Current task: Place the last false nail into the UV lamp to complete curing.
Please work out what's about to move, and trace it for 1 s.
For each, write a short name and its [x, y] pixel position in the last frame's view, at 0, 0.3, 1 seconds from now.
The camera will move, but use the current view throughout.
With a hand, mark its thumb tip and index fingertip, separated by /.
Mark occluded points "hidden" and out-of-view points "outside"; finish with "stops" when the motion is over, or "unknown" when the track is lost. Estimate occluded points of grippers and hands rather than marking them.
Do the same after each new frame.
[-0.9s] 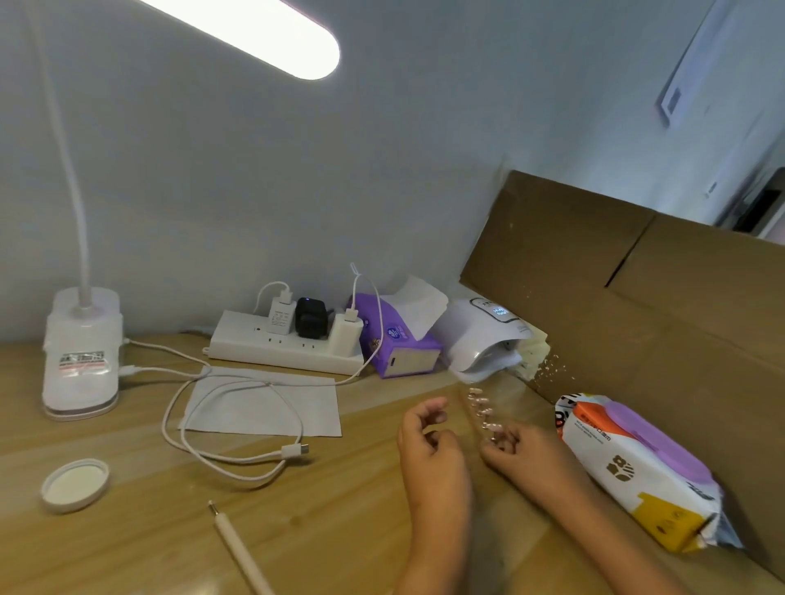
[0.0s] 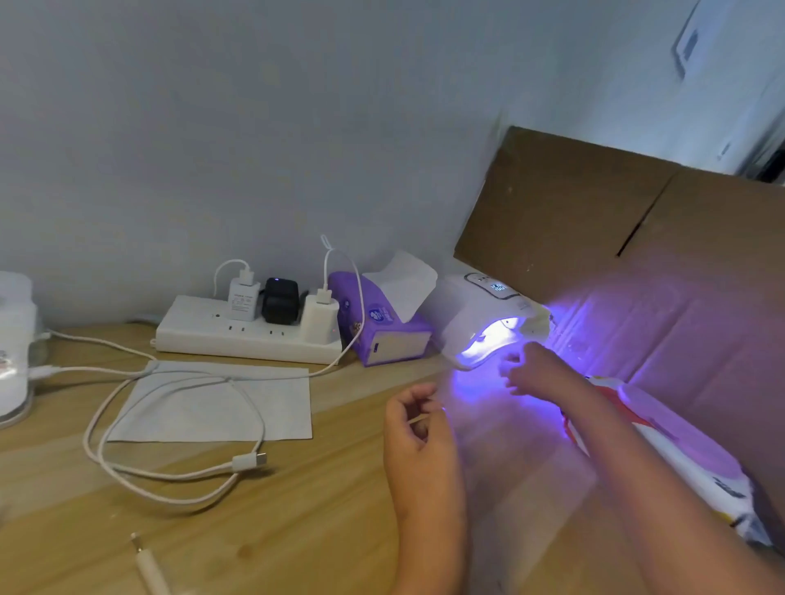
right hand: [510, 370]/[513, 377] [517, 295]/[503, 280] [511, 282]/[485, 274]

